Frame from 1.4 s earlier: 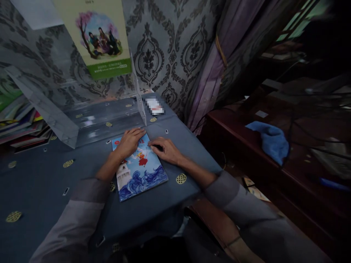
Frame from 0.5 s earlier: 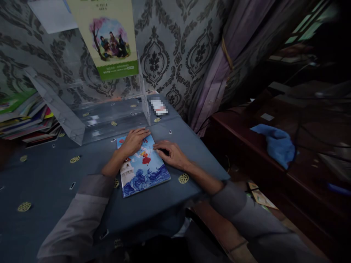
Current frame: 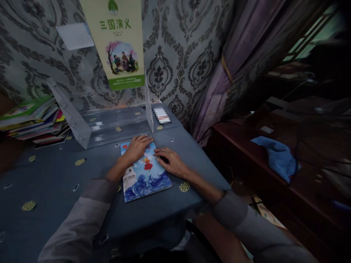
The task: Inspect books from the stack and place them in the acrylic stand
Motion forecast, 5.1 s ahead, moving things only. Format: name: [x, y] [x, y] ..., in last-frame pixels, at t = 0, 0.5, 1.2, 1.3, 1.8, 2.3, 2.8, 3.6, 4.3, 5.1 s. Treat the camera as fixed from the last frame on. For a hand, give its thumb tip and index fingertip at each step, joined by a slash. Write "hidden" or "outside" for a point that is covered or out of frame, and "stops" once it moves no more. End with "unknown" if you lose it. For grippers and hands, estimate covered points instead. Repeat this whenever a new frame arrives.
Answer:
left hand: [145, 145]/[154, 141] [120, 150]/[127, 147] [121, 151]/[128, 148] [121, 150]/[128, 148] [126, 151]/[131, 147] [146, 146]/[152, 141] [148, 144]/[154, 140] [149, 148]/[155, 144] [151, 159]/[160, 153] [158, 187]/[169, 181]
right hand: [156, 159]/[152, 157] [132, 156]/[127, 149] [131, 154]/[130, 144] [135, 154]/[133, 144] [146, 148]/[144, 139] [153, 131]/[148, 130] [153, 140]/[147, 137] [155, 154]/[149, 149] [161, 167]/[153, 161] [175, 201]/[162, 190]

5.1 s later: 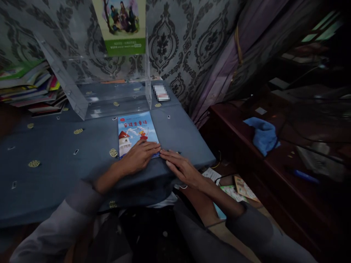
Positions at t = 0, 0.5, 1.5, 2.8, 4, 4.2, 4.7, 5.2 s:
blue illustrated fairy tale book: [138, 135] [138, 136] [138, 137] [138, 136] [141, 138] [141, 138] [129, 139] [129, 135]
left hand: [152, 153]/[163, 150] [151, 166]/[161, 156] [123, 177]/[136, 162] [132, 163]/[136, 156] [141, 152]/[141, 139] [146, 168]/[149, 146] [103, 150]/[116, 145] [149, 137]/[148, 132]
right hand: [166, 163]/[156, 155] [167, 166]/[157, 161] [166, 166]/[157, 163] [160, 153]/[153, 147] [148, 119]/[144, 114] [148, 118]/[144, 114] [155, 122]/[151, 122] [160, 116]/[155, 115]

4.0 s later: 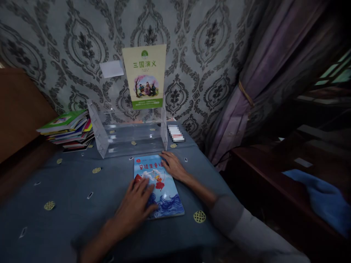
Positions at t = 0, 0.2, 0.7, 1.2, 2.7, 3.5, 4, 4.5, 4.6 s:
blue illustrated fairy tale book: [155, 183] [155, 183] [142, 184] [142, 180] [154, 181] [154, 180] [153, 181] stops
left hand: [155, 204]/[155, 185] [160, 229]/[164, 197] [114, 195]/[128, 189] [164, 185]/[162, 178] [145, 185]/[144, 174] [142, 165]/[141, 159] [144, 162]/[144, 156] [157, 162]/[159, 155] [159, 161]/[162, 155]
right hand: [162, 160]/[158, 155] [162, 160]/[158, 155] [170, 166]/[166, 165] [175, 160]/[170, 158] [166, 164]/[164, 162] [169, 164]/[164, 163] [168, 166]/[163, 162] stops

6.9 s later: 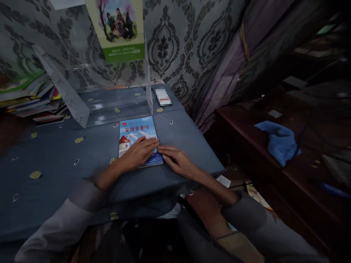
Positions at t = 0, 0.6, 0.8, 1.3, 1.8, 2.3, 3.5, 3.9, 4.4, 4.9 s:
blue illustrated fairy tale book: [139, 141] [139, 141] [139, 141] [138, 142] [139, 142] [138, 142] [139, 142] [139, 145] [141, 146] [130, 153]
left hand: [152, 151]/[161, 145] [157, 165]/[162, 152] [158, 162]/[162, 151] [155, 165]/[164, 158] [149, 173]/[160, 163] [119, 183]/[133, 168] [126, 163]/[129, 153] [123, 157]/[127, 153] [124, 131]/[127, 127] [127, 128]/[130, 126]
right hand: [162, 156]/[153, 151] [164, 163]/[155, 160] [165, 161]/[156, 159] [165, 167]/[157, 166] [164, 170]/[158, 170] [164, 169]/[159, 170] [151, 156]/[146, 144] [153, 165]/[146, 153] [148, 132]/[146, 124] [152, 122]/[149, 120]

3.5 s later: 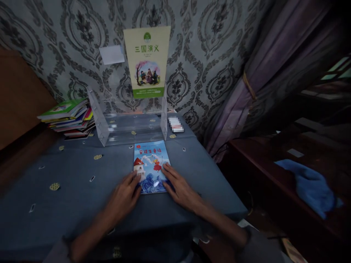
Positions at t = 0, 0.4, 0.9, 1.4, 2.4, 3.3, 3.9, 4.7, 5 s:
blue illustrated fairy tale book: [152, 166] [152, 170] [153, 171] [141, 177] [136, 174] [138, 174] [143, 162] [154, 156] [153, 156]
left hand: [138, 187]/[141, 176] [136, 180]/[140, 176] [138, 153]/[141, 150] [141, 151]/[144, 148] [162, 169]/[157, 168] [163, 174]/[158, 168] [155, 177]/[163, 171] [167, 169]/[171, 160] [144, 160]/[143, 150]
right hand: [163, 184]/[158, 169] [165, 194]/[159, 179] [161, 157]/[159, 149] [166, 148]/[162, 145] [165, 146]/[167, 155] [164, 149]/[163, 156] [172, 170]/[171, 178] [179, 164]/[175, 164] [171, 159]/[169, 158]

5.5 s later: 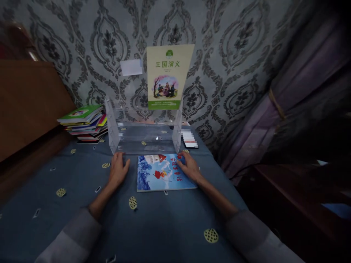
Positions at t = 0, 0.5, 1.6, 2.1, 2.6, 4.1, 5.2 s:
blue illustrated fairy tale book: [165, 172] [165, 173] [160, 173] [159, 172] [161, 171] [170, 185] [167, 179]
left hand: [127, 158]/[126, 152] [119, 156]/[112, 143] [151, 166]/[151, 158] [152, 166]/[149, 157] [160, 162]/[154, 158] [166, 211]/[166, 212] [144, 173]/[148, 165]
right hand: [177, 161]/[176, 156] [177, 161]/[174, 154] [164, 167]/[161, 158] [174, 172]/[176, 162] [156, 203]/[153, 186] [185, 166]/[179, 160] [185, 167]/[179, 161]

